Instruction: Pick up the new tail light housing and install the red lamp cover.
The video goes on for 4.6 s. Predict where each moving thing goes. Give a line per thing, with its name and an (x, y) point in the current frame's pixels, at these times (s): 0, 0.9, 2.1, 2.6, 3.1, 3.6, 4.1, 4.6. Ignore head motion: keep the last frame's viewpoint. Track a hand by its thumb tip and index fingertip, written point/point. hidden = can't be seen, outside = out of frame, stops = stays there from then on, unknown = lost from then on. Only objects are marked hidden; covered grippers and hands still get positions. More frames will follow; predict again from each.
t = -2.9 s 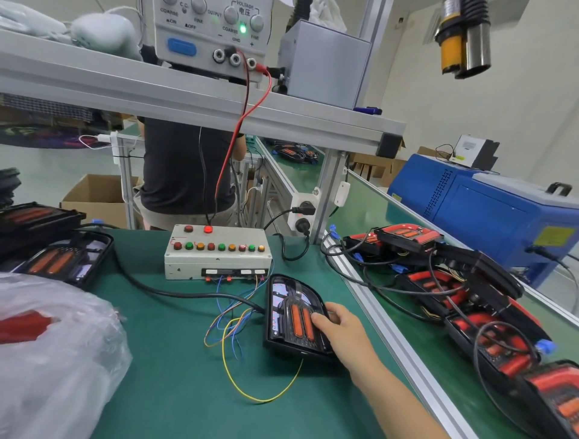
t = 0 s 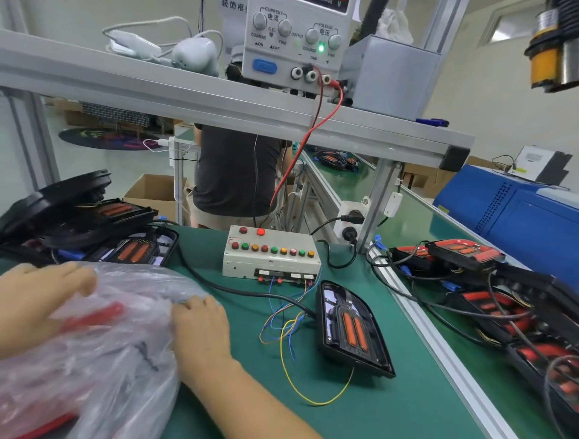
clear plastic bag of red covers: (100, 348) (74, 348) (100, 360) (105, 365) (103, 362) (87, 361) (161, 322) (161, 322)
curved red lamp cover: hidden hidden hidden hidden (128, 317) (169, 277) (379, 273) (370, 301)
left hand: (89, 329)/(93, 320) (63, 320)/(103, 294) (94, 280)/(108, 278) (81, 383)/(48, 379) (74, 372)/(107, 350) (56, 359)/(86, 337) (258, 272)/(268, 267) (323, 279)/(315, 273)
right hand: (187, 323)/(183, 307) (172, 288)/(161, 282) (180, 311)/(184, 270) (141, 360)/(147, 375) (124, 337)/(147, 328) (209, 285)/(202, 273) (397, 303)/(383, 300) (387, 327)/(372, 320)

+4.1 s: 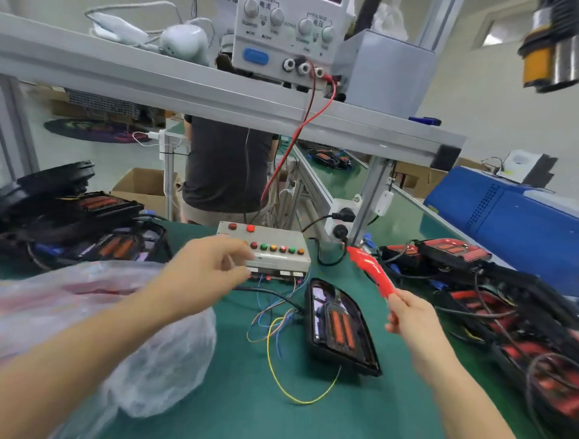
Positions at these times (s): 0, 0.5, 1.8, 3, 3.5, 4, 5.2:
black tail light housing: (341, 326) (334, 326) (319, 312) (315, 325) (320, 324) hidden hidden
curved red lamp cover: (373, 272) (363, 300) (339, 284) (338, 306) (342, 304) hidden hidden
left hand: (251, 269)/(261, 264) (316, 277)/(308, 271) (325, 258)/(321, 268) (324, 275)/(322, 280) (336, 266)/(328, 278) unknown
right hand: (390, 302)/(377, 299) (380, 326)/(365, 319) (345, 311)/(351, 281) (337, 344)/(327, 335) (338, 343)/(331, 332) unknown

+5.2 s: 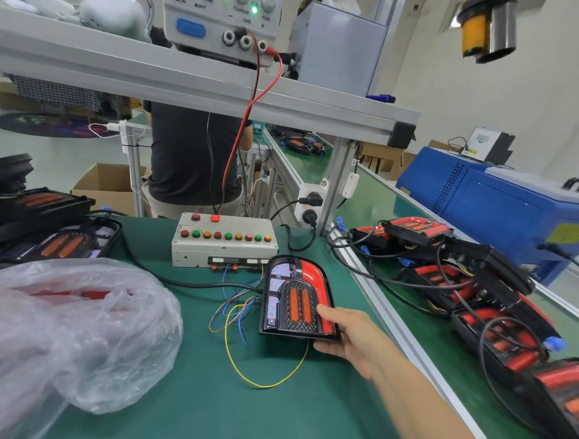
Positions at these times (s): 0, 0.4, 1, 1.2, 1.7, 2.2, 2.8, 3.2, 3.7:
black tail light housing: hidden hidden hidden (302, 300) (313, 320) (306, 304) (306, 287) (309, 285) (305, 269)
curved red lamp cover: hidden hidden hidden (320, 290) (321, 292) (323, 294) (322, 278) (326, 277) (324, 253)
curved red lamp cover: hidden hidden hidden (266, 251) (306, 244) (334, 254) (281, 277) (288, 274) (284, 270)

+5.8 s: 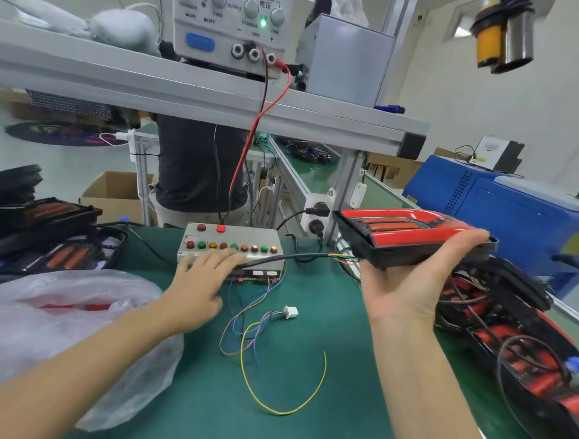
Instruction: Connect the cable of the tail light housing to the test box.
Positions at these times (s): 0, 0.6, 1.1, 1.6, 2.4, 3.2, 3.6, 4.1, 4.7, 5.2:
black tail light housing: hidden (339, 295) (349, 304) (350, 312) (350, 312) (350, 312) (350, 312) (350, 312) (338, 298) (350, 304)
curved red lamp cover: hidden (328, 278) (329, 290) (334, 297) (334, 297) (334, 297) (334, 297) (334, 297) (331, 284) (334, 292)
black cable with blue connector: (253, 262) (220, 243) (252, 331) (281, 385) (291, 436) (343, 418) (336, 420) outside (234, 428) (231, 428)
colored test wires with white connector: (249, 328) (249, 328) (249, 328) (249, 328) (220, 302) (213, 309) (213, 316) (252, 251) (255, 257) (255, 257)
left hand: (214, 294)/(243, 253) (165, 234)/(164, 237) (249, 264)/(265, 260) (298, 314)/(318, 310) (248, 261)/(250, 267) (239, 271)/(246, 266) (243, 279)/(251, 276) (261, 359)/(254, 357) (235, 313)/(260, 305) (176, 259)/(178, 236)

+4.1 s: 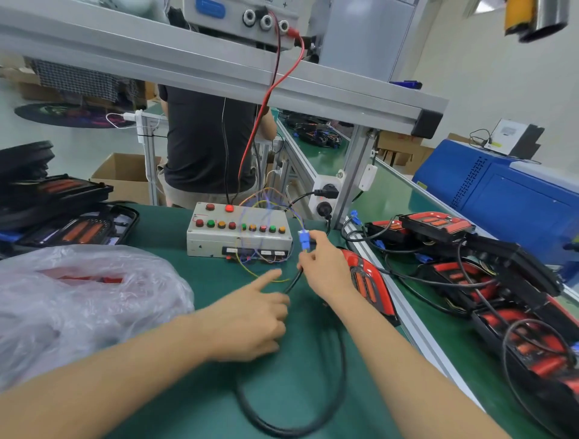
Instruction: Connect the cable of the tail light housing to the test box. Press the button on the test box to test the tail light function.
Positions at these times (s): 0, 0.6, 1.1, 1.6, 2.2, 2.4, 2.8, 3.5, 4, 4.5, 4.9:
black tail light housing: (369, 285) (354, 269) (362, 280) (344, 271) (370, 262) (366, 259) (368, 266) (355, 280) (370, 276) (383, 275) (344, 280)
curved red lamp cover: (381, 283) (380, 280) (379, 277) (364, 268) (396, 263) (392, 260) (393, 261) (372, 266) (390, 267) (399, 270) (356, 270)
curved red lamp cover: (350, 262) (347, 255) (346, 267) (323, 262) (355, 246) (351, 244) (351, 251) (336, 268) (354, 259) (378, 252) (339, 273)
black cable with blue connector: (276, 431) (244, 396) (241, 396) (241, 396) (274, 393) (288, 389) (301, 400) (226, 422) (269, 417) (279, 353) (290, 307)
colored test wires with white connector: (264, 226) (268, 231) (268, 231) (268, 231) (233, 254) (215, 248) stops
left hand: (271, 333)/(264, 331) (246, 289)/(270, 282) (187, 237)/(190, 214) (268, 229)/(244, 202) (180, 286)/(204, 289) (240, 277)/(197, 283) (284, 352)/(297, 346) (226, 299)/(237, 294) (227, 403)/(257, 401) (251, 327)/(244, 330) (276, 284)/(262, 280)
right hand: (306, 251)/(306, 238) (333, 255)/(337, 240) (360, 280)/(381, 304) (353, 288)/(351, 282) (379, 271)/(374, 266) (373, 268)/(373, 265) (373, 270)/(371, 268) (361, 278)/(355, 273) (378, 273)/(370, 269) (396, 278)/(378, 272) (356, 287)/(331, 282)

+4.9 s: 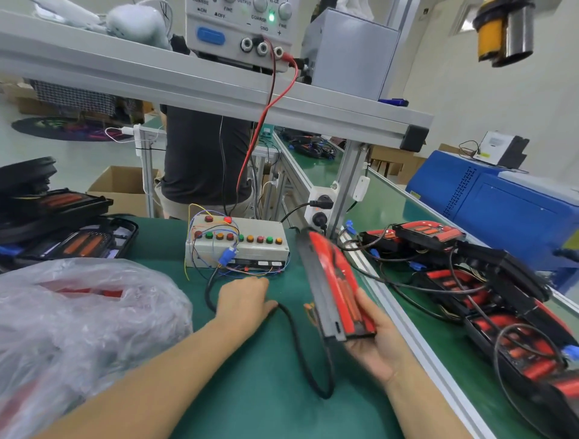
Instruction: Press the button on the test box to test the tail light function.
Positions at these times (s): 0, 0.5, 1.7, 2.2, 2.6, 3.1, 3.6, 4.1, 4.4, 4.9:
black tail light housing: (335, 285) (317, 290) (330, 281) (331, 281) (329, 280) (331, 283) (329, 283) (329, 283) (337, 281) (334, 280)
curved red lamp cover: (350, 278) (339, 284) (354, 276) (355, 275) (354, 274) (354, 276) (352, 274) (354, 276) (363, 274) (359, 274)
curved red lamp cover: (329, 279) (300, 277) (312, 270) (312, 269) (311, 268) (311, 273) (311, 273) (311, 272) (318, 269) (314, 268)
black cable with blue connector: (288, 317) (264, 317) (281, 293) stops
left hand: (274, 294)/(260, 290) (248, 306)/(242, 306) (182, 255)/(192, 226) (194, 250)/(200, 225) (189, 245)/(200, 222) (221, 259)/(224, 215) (271, 275)/(262, 230) (273, 275)/(269, 235) (272, 274)/(270, 234) (273, 269)/(270, 233)
right hand: (350, 295)/(327, 291) (332, 291)/(318, 292) (360, 281)/(341, 279) (364, 283)/(344, 280) (361, 281)/(342, 280) (363, 284)/(340, 285) (360, 284)/(340, 285) (362, 285)/(341, 283) (370, 287)/(348, 281) (366, 286)/(346, 280)

